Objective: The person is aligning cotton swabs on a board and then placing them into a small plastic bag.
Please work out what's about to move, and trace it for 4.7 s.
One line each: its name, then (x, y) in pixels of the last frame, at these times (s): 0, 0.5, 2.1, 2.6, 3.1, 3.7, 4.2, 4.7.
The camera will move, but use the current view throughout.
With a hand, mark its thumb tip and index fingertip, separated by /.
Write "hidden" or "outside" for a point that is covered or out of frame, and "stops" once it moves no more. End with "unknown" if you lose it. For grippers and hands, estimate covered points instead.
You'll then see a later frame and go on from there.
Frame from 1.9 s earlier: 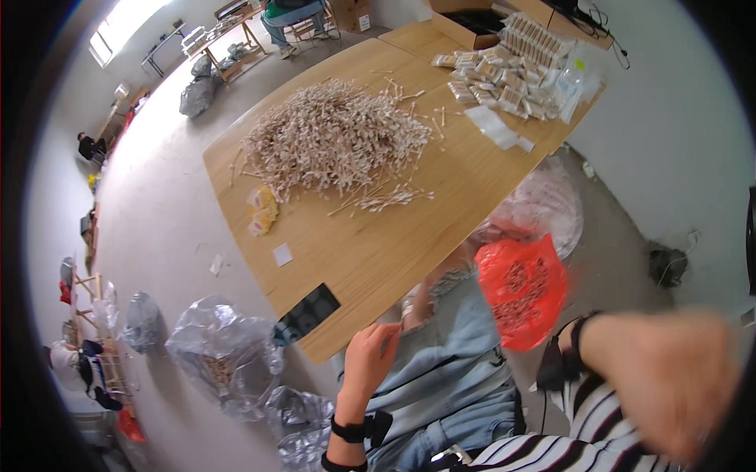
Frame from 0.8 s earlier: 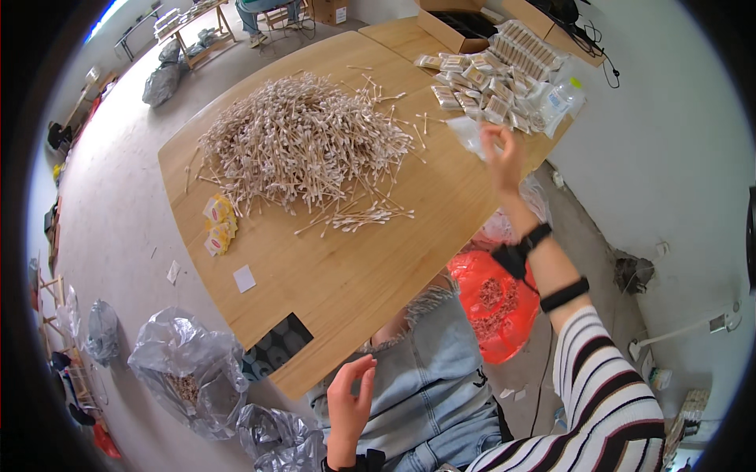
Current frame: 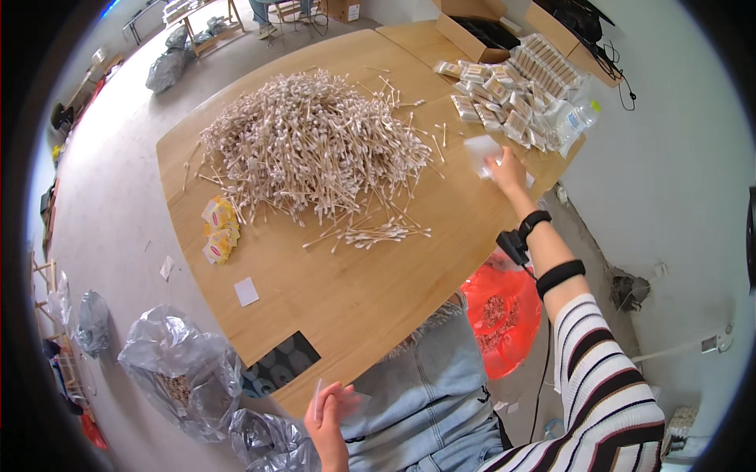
small clear zip bag: (340, 404) (362, 402) (315, 429) (369, 421) (376, 400) (361, 409) (363, 417) (331, 440)
stack of clear plastic bags: (486, 156) (473, 194) stops
left hand: (329, 396)/(336, 385) (347, 392)/(355, 382) (299, 422)/(299, 411) (351, 429)/(349, 420) (386, 426)/(384, 420) (382, 411)/(385, 412) (387, 424)/(386, 426) (353, 436)/(314, 421)
right hand: (486, 161)/(504, 153) (533, 183)/(540, 170) (294, 308)/(300, 274) (388, 405)/(376, 389) (398, 426)/(388, 417) (393, 420)/(380, 404) (389, 412)/(389, 410) (347, 434)/(345, 428)

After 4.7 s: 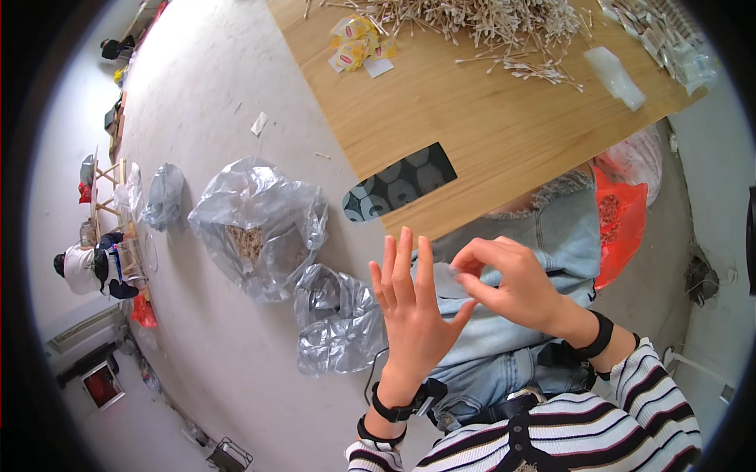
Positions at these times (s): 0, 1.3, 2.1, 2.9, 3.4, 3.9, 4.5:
small clear zip bag: (446, 281) (359, 206) (357, 200) (365, 203) stops
small bunch of cotton swabs: (534, 71) (534, 71) (534, 71) (483, 145) (488, 141) (464, 152) (461, 151)
left hand: (463, 288)/(432, 252) (368, 221)/(349, 167) (428, 214)/(378, 164) (470, 173)/(467, 132) (473, 158)/(474, 145) (444, 169)/(444, 161) (489, 174)/(449, 132)
right hand: (463, 279)/(464, 271) (500, 244)/(500, 225) (543, 124)/(540, 96) (496, 149)/(482, 125) (517, 140)/(511, 127) (522, 115)/(522, 112) (518, 125)/(511, 115)

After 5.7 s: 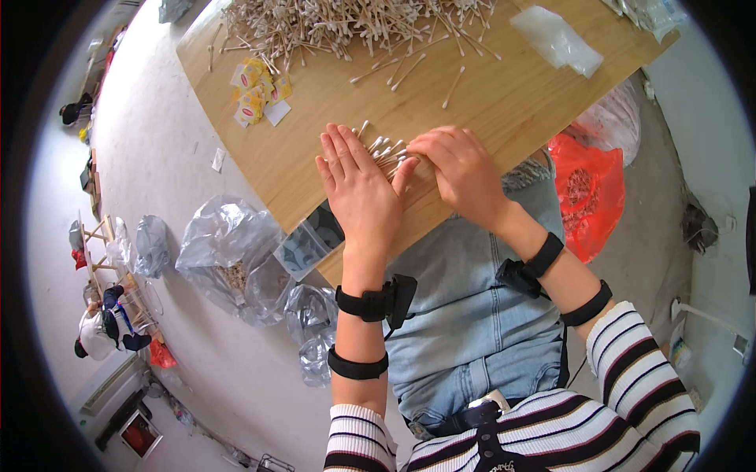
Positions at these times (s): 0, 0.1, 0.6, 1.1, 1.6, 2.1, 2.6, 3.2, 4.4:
small bunch of cotton swabs: (376, 157) (377, 157) (380, 173) (362, 149) (376, 168) (368, 153) (387, 178) (373, 152) hidden
left hand: (413, 161)/(340, 132) (411, 163)/(338, 131) (425, 199)/(353, 163) (404, 148)/(334, 125) (390, 185)/(330, 159) (410, 156)/(336, 133) (441, 191)/(372, 158) (432, 174)/(353, 135) unknown
right hand: (436, 166)/(417, 148) (437, 165)/(418, 148) (439, 163)/(418, 146) (440, 161)/(420, 146) (442, 160)/(421, 144) (451, 157)/(429, 140) (443, 167)/(423, 157) (441, 162)/(440, 154) (441, 144)/(429, 125)

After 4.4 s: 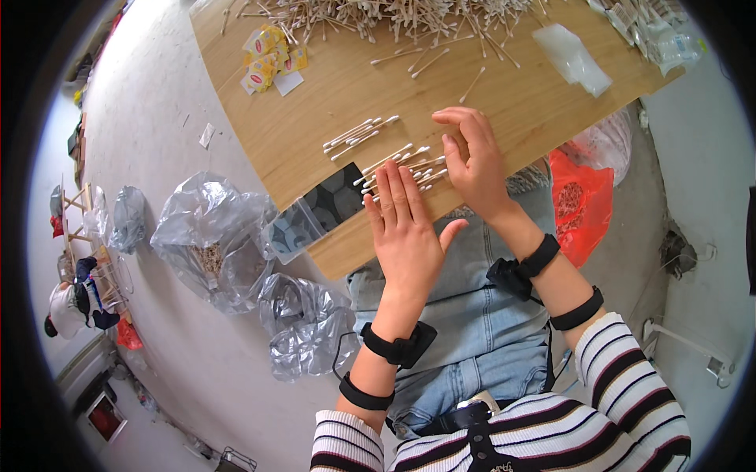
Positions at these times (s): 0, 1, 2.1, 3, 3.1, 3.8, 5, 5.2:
right hand: (449, 138)/(441, 117) (449, 138)/(435, 118) (391, 203)/(382, 132) (416, 76)/(390, 70) (418, 75)/(389, 70) (442, 116)/(405, 100) (465, 112)/(438, 94) (455, 109)/(420, 93)

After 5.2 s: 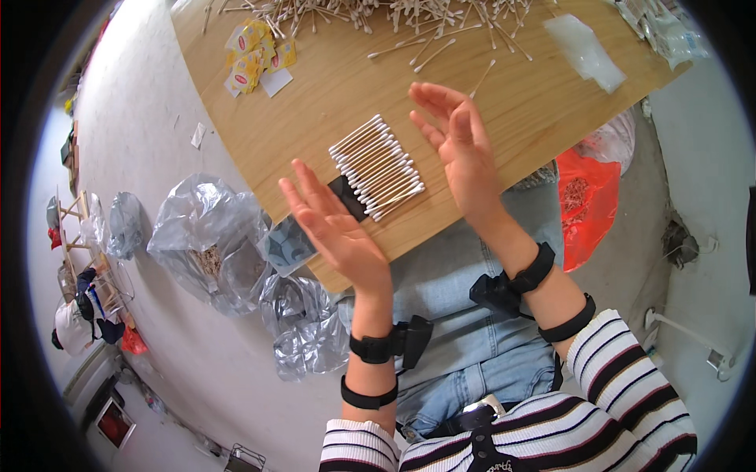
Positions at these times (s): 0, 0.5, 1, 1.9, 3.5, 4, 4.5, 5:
left hand: (296, 214)/(280, 178) (266, 184)/(269, 143) (387, 202)/(382, 199) (397, 201)/(391, 198) (362, 167)/(345, 150) stops
right hand: (466, 110)/(424, 89) (440, 82)/(399, 68) (444, 125)/(433, 111) (448, 133)/(433, 124) outside outside stops

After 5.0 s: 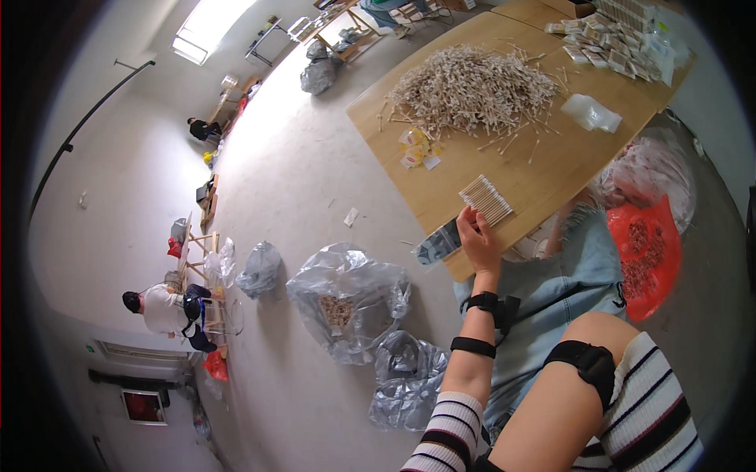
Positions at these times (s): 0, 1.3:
left hand: (478, 213)/(469, 207) (376, 335)/(364, 326)
right hand: outside (695, 272)/(653, 249)

